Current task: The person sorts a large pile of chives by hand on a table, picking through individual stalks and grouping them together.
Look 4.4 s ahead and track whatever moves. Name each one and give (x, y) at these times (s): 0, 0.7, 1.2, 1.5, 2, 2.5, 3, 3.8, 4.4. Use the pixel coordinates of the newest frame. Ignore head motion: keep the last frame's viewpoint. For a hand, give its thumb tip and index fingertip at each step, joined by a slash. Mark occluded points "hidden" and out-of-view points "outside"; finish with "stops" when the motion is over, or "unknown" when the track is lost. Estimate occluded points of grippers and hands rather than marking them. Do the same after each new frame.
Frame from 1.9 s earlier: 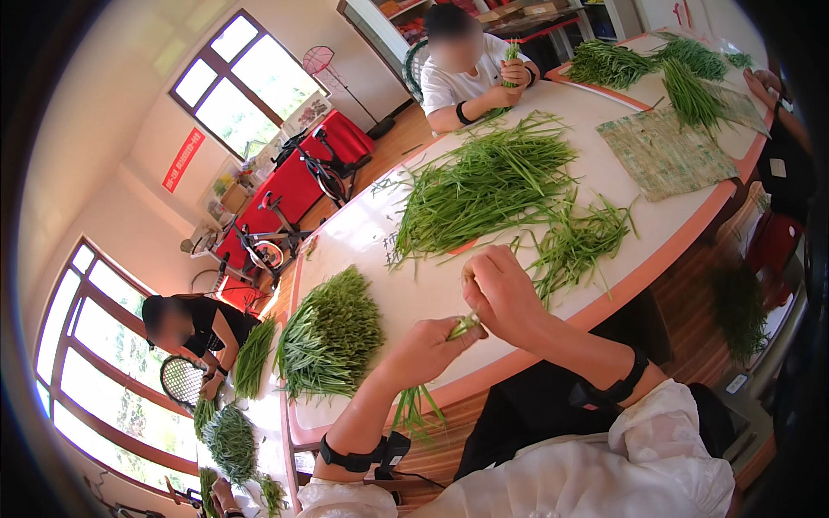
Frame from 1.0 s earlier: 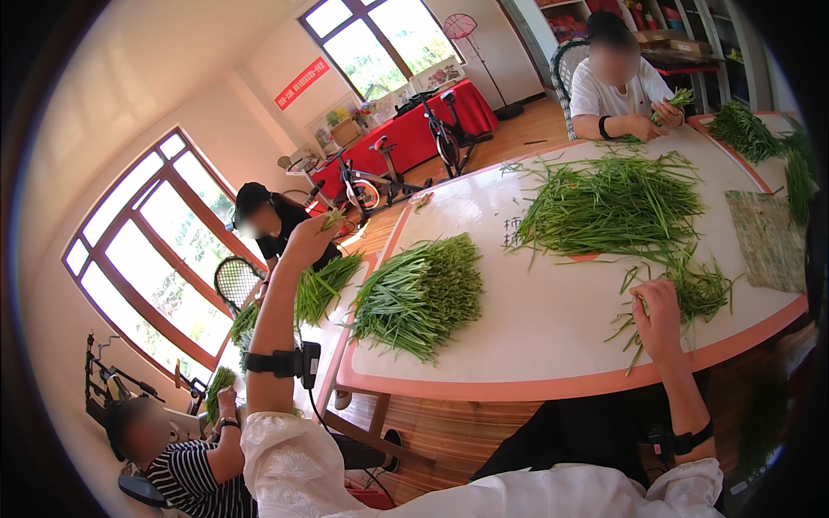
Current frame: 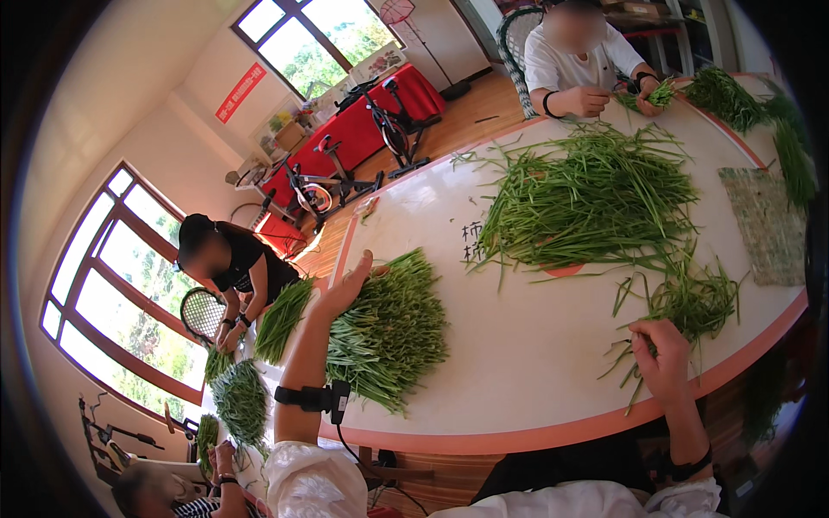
thin bunch of chive stalks: hidden hidden hidden hidden hidden hidden hidden (611, 284) (547, 338)
left hand: (368, 253)/(378, 264) (527, 379)/(546, 379) (578, 366)/(591, 369) (564, 344)/(580, 350) (564, 342)/(580, 346) (569, 343)/(584, 349) (571, 346)/(587, 350) (568, 338)/(582, 340) (536, 311)/(553, 315)
right hand: (639, 337)/(638, 329) (602, 370)/(601, 351) (684, 324)/(684, 320) (672, 313)/(670, 293) (671, 308)/(676, 305) (564, 249)/(567, 242) (574, 270)/(574, 262) (572, 258)/(570, 252) (528, 284)/(532, 294)

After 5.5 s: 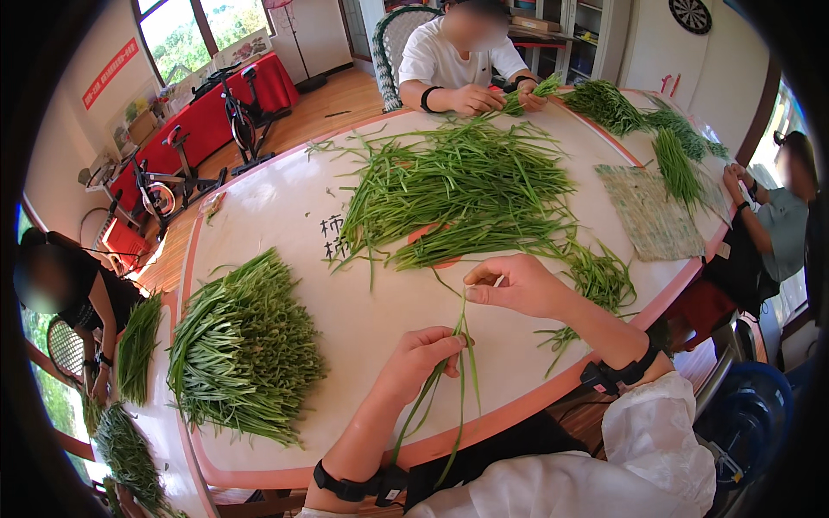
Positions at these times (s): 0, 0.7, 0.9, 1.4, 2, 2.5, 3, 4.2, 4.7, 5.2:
thin bunch of chive stalks: (453, 363) (444, 363) (436, 353) (421, 336) (410, 341) (402, 337) (396, 342) (421, 356) stops
small heap of chive scraps: (600, 278) (600, 278) (600, 278) (594, 288) (595, 289) (592, 291) stops
left hand: (459, 337)/(468, 344) (450, 326)/(465, 330) (431, 313)/(451, 314) (404, 298)/(422, 292) (394, 300)/(404, 300) (383, 298)/(392, 292) (375, 294)/(387, 288) (396, 301)/(412, 300) (394, 302)/(407, 299) (400, 303)/(409, 297)
right hand: (474, 292)/(476, 286) (529, 286)/(554, 287) (557, 307)/(575, 304) (569, 311)/(581, 310) (615, 298)/(618, 285) (612, 290)/(621, 286) (603, 281)/(612, 278) (531, 265)/(534, 261) (429, 253)/(422, 245) (454, 244)/(452, 237)

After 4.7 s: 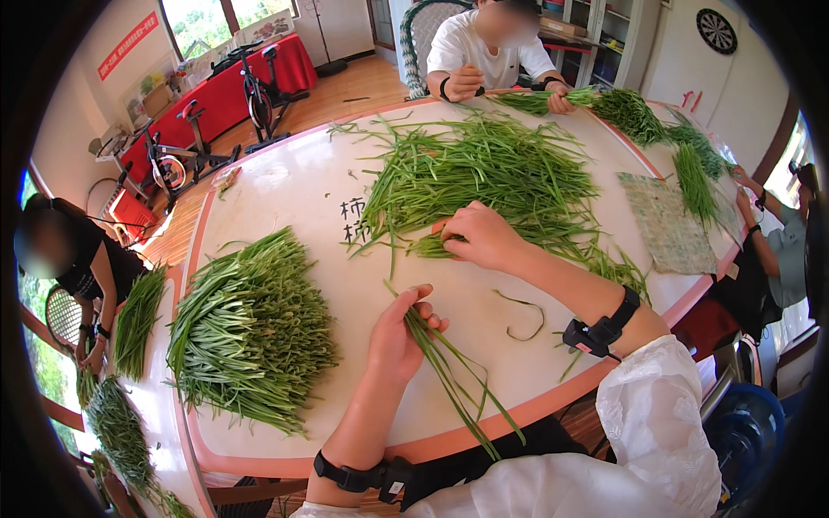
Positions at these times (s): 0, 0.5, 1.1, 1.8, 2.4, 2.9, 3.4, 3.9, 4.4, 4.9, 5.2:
leafy chive stalk: hidden (514, 237) (480, 281) (474, 282) (475, 281) (461, 294) (465, 303) (469, 302) (455, 305) hidden hidden
left hand: (414, 291)/(428, 289) (421, 293)/(430, 287) (422, 293)/(430, 281) (415, 292)/(423, 279) (420, 288)/(428, 279) (431, 288)/(436, 283) (438, 291)/(440, 286) (430, 289)/(435, 285) (423, 284)/(436, 287) (389, 276)/(408, 280) (401, 281)/(417, 282)
right hand: (452, 244)/(446, 235) (481, 236)/(479, 230) (509, 273)/(505, 269) (469, 273)/(465, 266) (467, 274)/(468, 265) (451, 295)/(449, 284) (441, 280)/(445, 271) (537, 306)/(555, 302) (446, 315)/(452, 310) (541, 299)/(542, 296) (501, 280)/(492, 268)

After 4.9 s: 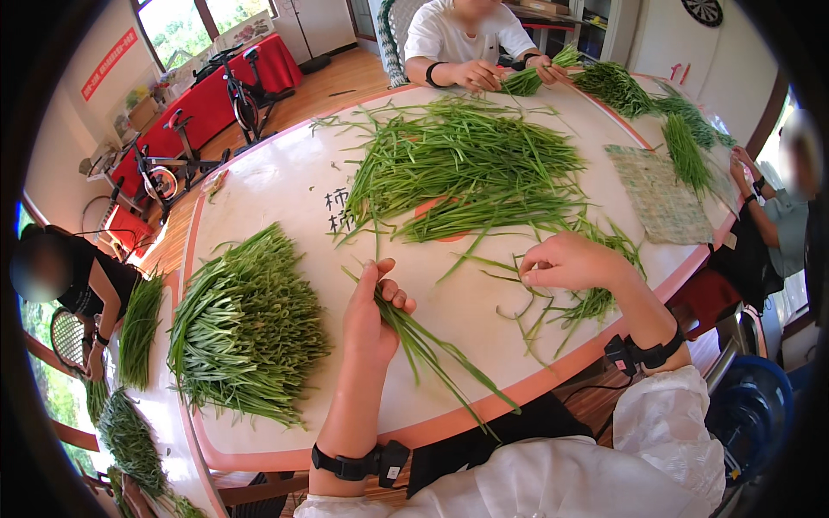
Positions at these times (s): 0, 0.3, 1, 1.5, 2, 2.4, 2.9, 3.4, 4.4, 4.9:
thin bunch of chive stalks: (409, 333) (416, 344) (423, 350) (421, 345) (421, 333) (418, 335) (415, 334) (414, 346) stops
single chive stalk: (464, 256) (474, 256) (449, 264) (450, 285) hidden hidden hidden hidden hidden hidden
leafy chive stalk: hidden hidden hidden hidden hidden hidden (486, 218) (443, 278) (468, 271) (439, 277)
left hand: (372, 263)/(391, 265) (384, 267)/(400, 267) (408, 271)/(416, 264) (390, 266)/(399, 263) (380, 267)/(395, 266) (388, 271)/(401, 266) (396, 272)/(405, 263) (409, 272)/(414, 270) (397, 266)/(399, 267) (395, 267)/(396, 269)
right hand: (528, 275)/(529, 272) (486, 259)/(476, 248) (462, 272)/(462, 267) (476, 293)/(476, 298) (490, 258)/(489, 267) (517, 272)/(517, 260) (468, 222)/(469, 217) (428, 273)/(430, 269) (555, 286)/(557, 283) (429, 276)/(432, 268)

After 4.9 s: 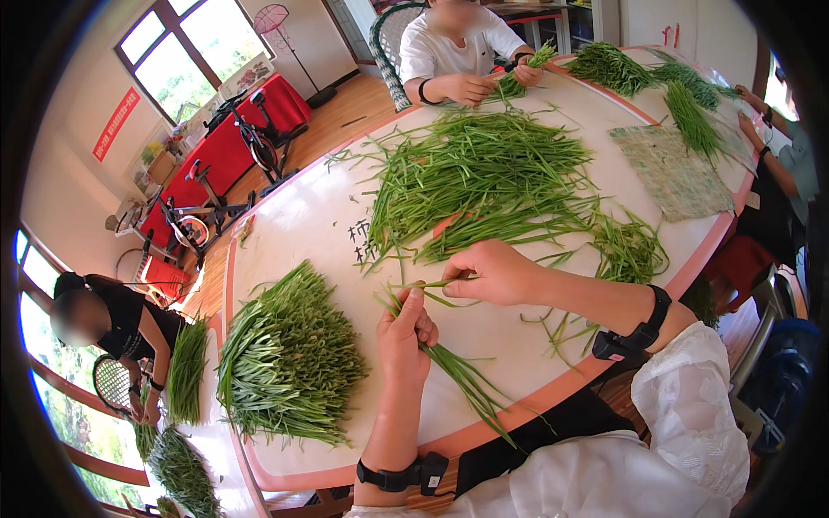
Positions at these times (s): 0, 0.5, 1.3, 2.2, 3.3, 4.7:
thin bunch of chive stalks: (440, 356) (442, 360) (441, 358) (443, 361) (418, 355) (441, 351)
leafy chive stalk: (460, 293) (462, 301) (477, 285) (460, 295) hidden hidden
left hand: (417, 289)/(418, 291) (427, 291)/(434, 288) (416, 288)/(421, 293) (423, 291)/(426, 295) (369, 291)/(381, 285) (407, 291)/(418, 285)
right hand: (449, 293)/(453, 285) (454, 297)/(457, 295) (534, 288)/(532, 277) (464, 293)/(468, 289) (610, 271)/(614, 269) (466, 306)/(468, 319)

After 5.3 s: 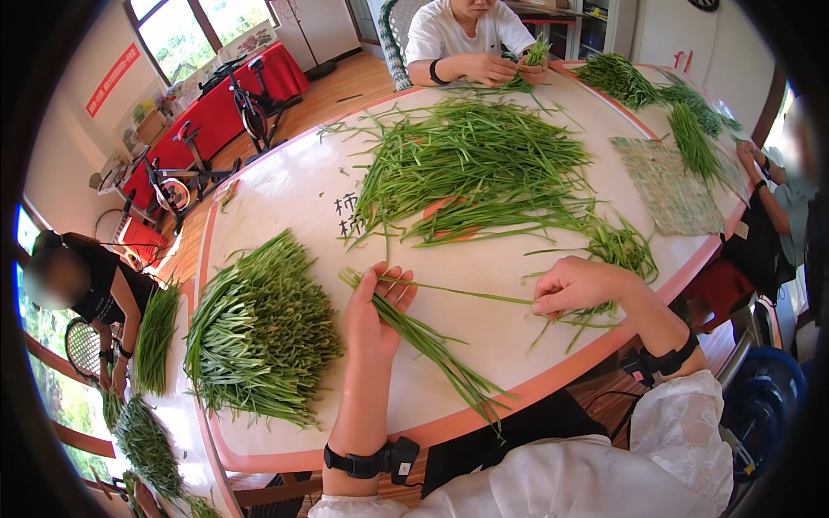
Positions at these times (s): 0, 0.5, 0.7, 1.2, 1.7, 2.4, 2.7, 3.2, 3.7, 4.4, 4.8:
thin bunch of chive stalks: (417, 333) (417, 337) (417, 340) (420, 340) (422, 331) (426, 342) stops
single chive stalk: hidden hidden (475, 235) (439, 285) (437, 317) hidden hidden hidden hidden hidden hidden
leafy chive stalk: hidden hidden hidden hidden hidden hidden hidden (447, 231) (496, 231) (454, 319) (448, 321)
left hand: (370, 271)/(384, 263) (377, 271)/(387, 262) (377, 271)/(387, 259) (388, 266)/(399, 258) (372, 267)/(384, 263) (396, 269)/(399, 258) (397, 271)/(401, 258) (396, 273)/(401, 261) (398, 271)/(407, 261) (409, 270)/(418, 268) (413, 274)/(413, 269)
right hand: (538, 308)/(543, 311) (478, 242)/(482, 234) (469, 240)/(470, 232) (450, 287)/(447, 288) (481, 257)/(484, 253) (451, 256)/(449, 253) (467, 244)/(470, 242) (427, 237)/(425, 230) (502, 158)/(496, 167) (411, 265)/(424, 277) (425, 267)/(428, 278)

